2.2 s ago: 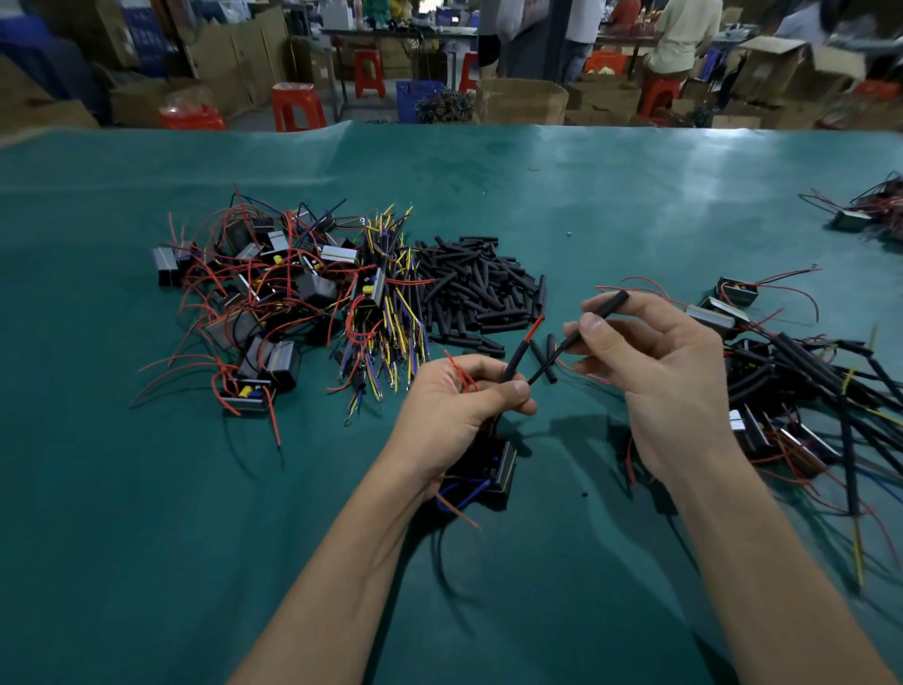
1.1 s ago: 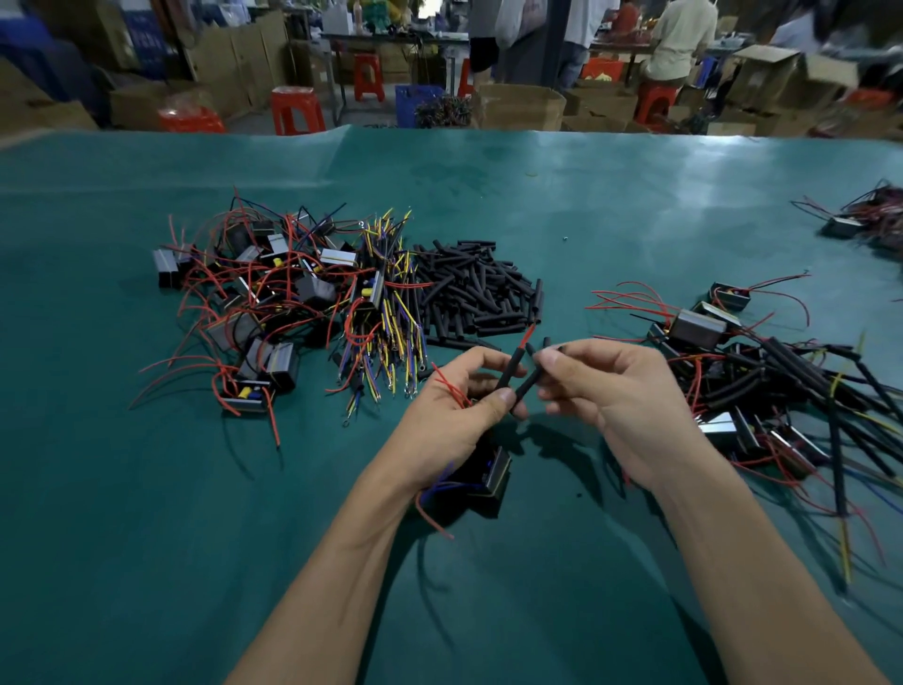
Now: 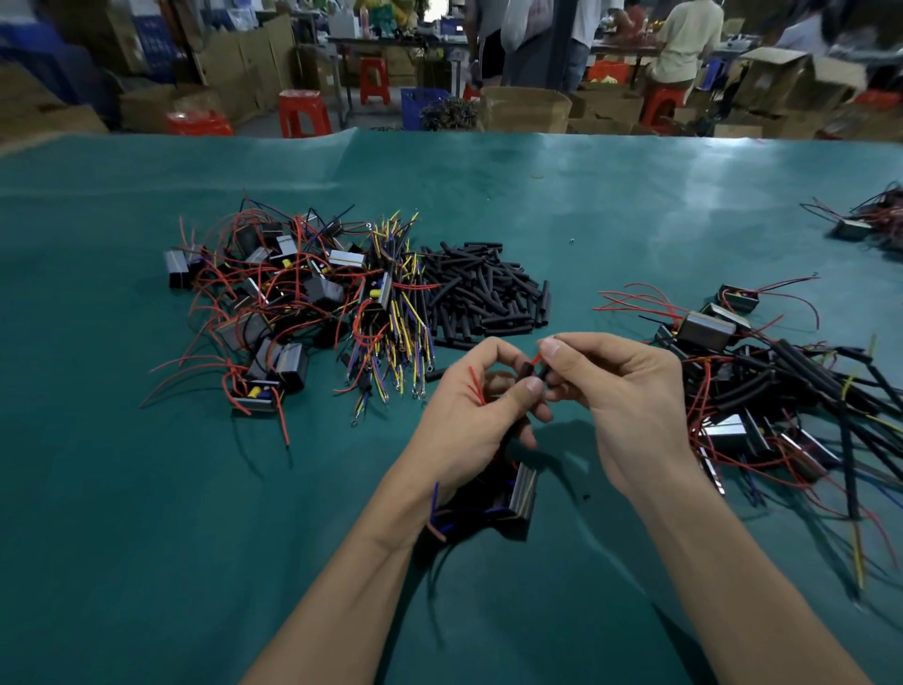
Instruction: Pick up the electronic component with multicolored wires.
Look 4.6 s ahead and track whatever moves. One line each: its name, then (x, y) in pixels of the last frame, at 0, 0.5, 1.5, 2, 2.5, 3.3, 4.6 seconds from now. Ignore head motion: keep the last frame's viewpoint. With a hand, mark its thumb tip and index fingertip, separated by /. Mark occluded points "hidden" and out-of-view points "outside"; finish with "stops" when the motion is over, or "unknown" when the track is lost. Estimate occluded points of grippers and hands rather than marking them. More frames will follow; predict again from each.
black and silver electronic module with wires: (514, 496) (490, 463) (492, 467) (495, 465) (489, 462) (510, 481) (496, 456)
black-sleeved yellow and purple cable: hidden hidden (374, 238) (541, 254) (606, 355) (567, 445) (527, 469)
left hand: (536, 383)/(527, 380) (498, 369)/(511, 366) (500, 376)/(522, 373) (491, 374)/(510, 373) (482, 369)/(501, 366) (521, 360)/(542, 376) (479, 341)/(501, 355)
right hand: (547, 348)/(542, 348) (519, 308)/(519, 304) (428, 204)/(426, 217) (621, 307)/(613, 304) (694, 301)/(686, 308) (556, 356)/(566, 352) (543, 463)/(537, 460)

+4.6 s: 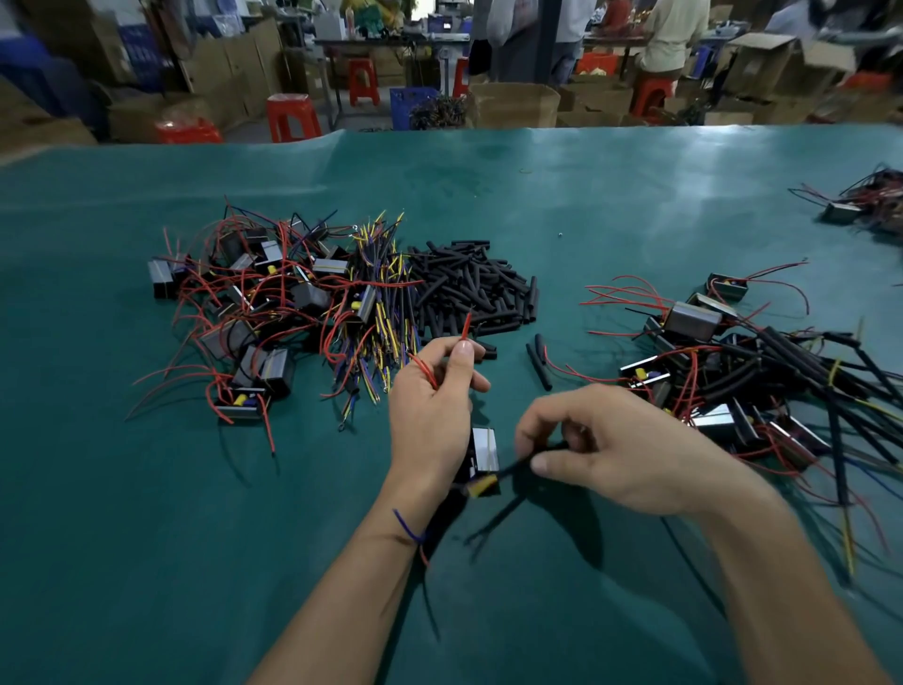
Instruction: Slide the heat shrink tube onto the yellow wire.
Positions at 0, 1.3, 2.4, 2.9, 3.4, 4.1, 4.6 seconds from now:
black and silver electronic module with wires: (483, 455) (489, 469) (495, 478) stops
left hand: (463, 341)/(485, 354) (506, 367)/(514, 365) (511, 374)/(521, 377) (512, 376)/(522, 378) (510, 374)/(518, 378) (525, 382)/(534, 387) (505, 356)/(525, 374)
right hand: (530, 460)/(523, 458) (508, 369)/(513, 358) (519, 381)/(534, 362) (524, 381)/(519, 376) (531, 369)/(527, 377) (519, 374)/(521, 372) (539, 365)/(540, 368)

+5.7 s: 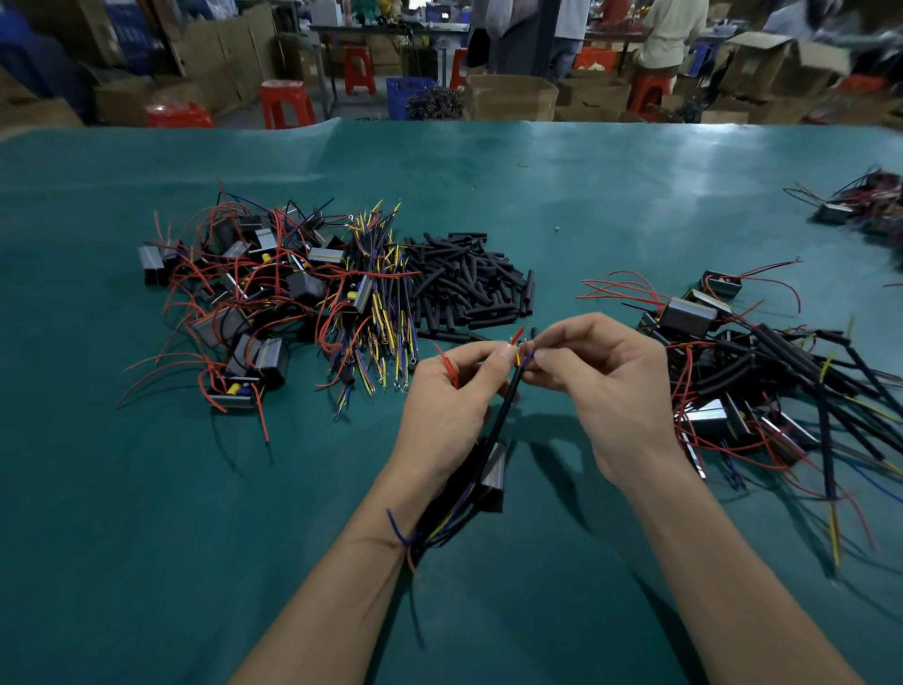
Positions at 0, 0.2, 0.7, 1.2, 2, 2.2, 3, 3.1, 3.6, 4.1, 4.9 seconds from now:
black-sleeved yellow and purple cable: (498, 424) (497, 424) (502, 424) (488, 431) (486, 432) (486, 433) (475, 445) stops
left hand: (506, 350)/(525, 354) (503, 350)/(525, 352) (511, 358)/(526, 347) (523, 367)/(528, 360) (519, 365)/(521, 361) (516, 362)/(523, 364) (518, 369)/(520, 359) (518, 368)/(519, 357) (513, 370)/(519, 358) (516, 380)/(520, 369) (510, 371)/(513, 371)
right hand: (537, 356)/(539, 350) (530, 357)/(543, 350) (536, 355)/(532, 328) (530, 354)/(539, 342) (532, 349)/(531, 349) (534, 345)/(535, 345) (535, 354)/(530, 358) (533, 354)/(529, 355) (524, 367)/(525, 362) (524, 376)/(524, 383) (531, 365)/(524, 378)

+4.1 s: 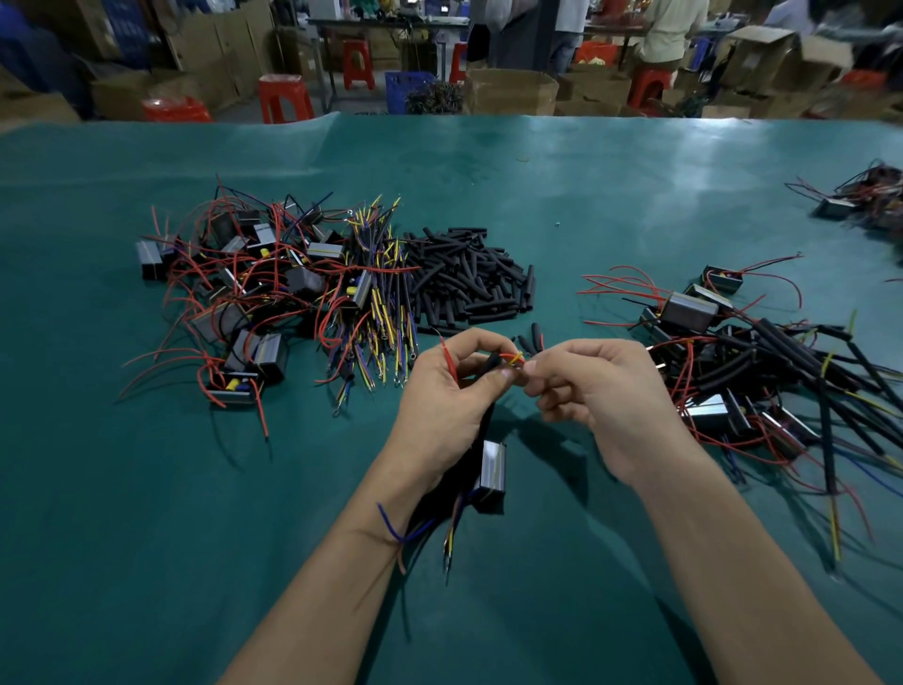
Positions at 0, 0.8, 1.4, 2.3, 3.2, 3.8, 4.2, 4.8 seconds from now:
left hand: (516, 375)/(520, 364) (511, 366)/(513, 366) (501, 364)/(504, 359) (501, 365)/(506, 362) (508, 366)/(516, 356) (503, 365)/(509, 358) (506, 355)/(510, 347) (527, 371)/(512, 351)
right hand: (525, 371)/(524, 378) (531, 360)/(524, 373) (516, 365)/(513, 358) (534, 370)/(521, 368) (527, 367)/(531, 374) (523, 361)/(518, 376) (550, 352)/(540, 354) (522, 362)/(527, 355)

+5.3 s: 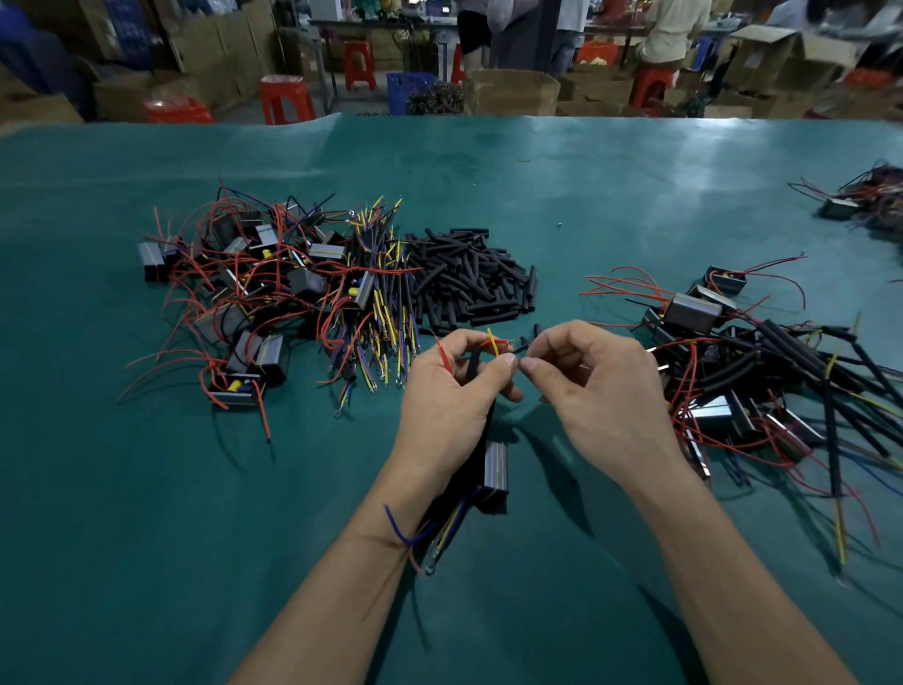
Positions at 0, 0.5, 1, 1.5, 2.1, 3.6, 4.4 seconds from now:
right hand: (523, 360)/(529, 365) (524, 360)/(528, 359) (523, 356)/(526, 356) (518, 378)/(516, 356) (525, 362)/(518, 369) (526, 359)/(521, 359) (526, 354)/(522, 356)

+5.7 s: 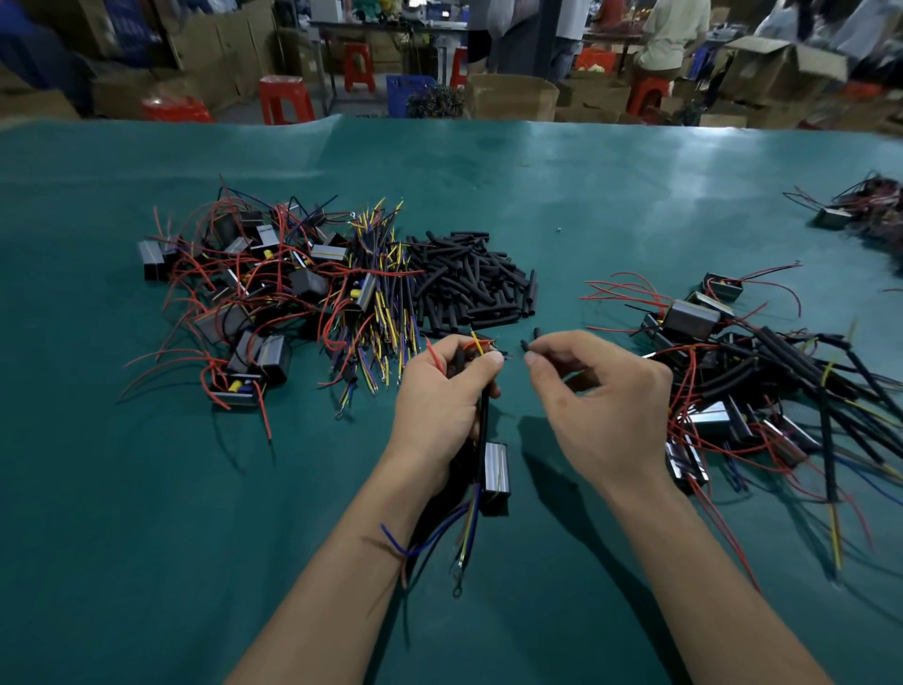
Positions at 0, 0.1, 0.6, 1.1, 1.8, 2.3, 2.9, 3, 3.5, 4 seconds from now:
left hand: (496, 356)/(495, 367) (495, 355)/(495, 366) (497, 356)/(498, 369) (505, 362)/(504, 369) (504, 359)/(498, 370) (513, 367)/(513, 376) (501, 358)/(501, 368) (502, 359)/(501, 370) (504, 362)/(503, 372) (510, 364)/(510, 376)
right hand: (539, 351)/(538, 349) (536, 355)/(536, 348) (516, 361)/(519, 340) (521, 367)/(517, 375) (526, 373)/(524, 366) (525, 372)/(525, 381) (518, 373)/(527, 354) (514, 372)/(519, 354) (519, 366)/(521, 362) (513, 375)/(515, 385)

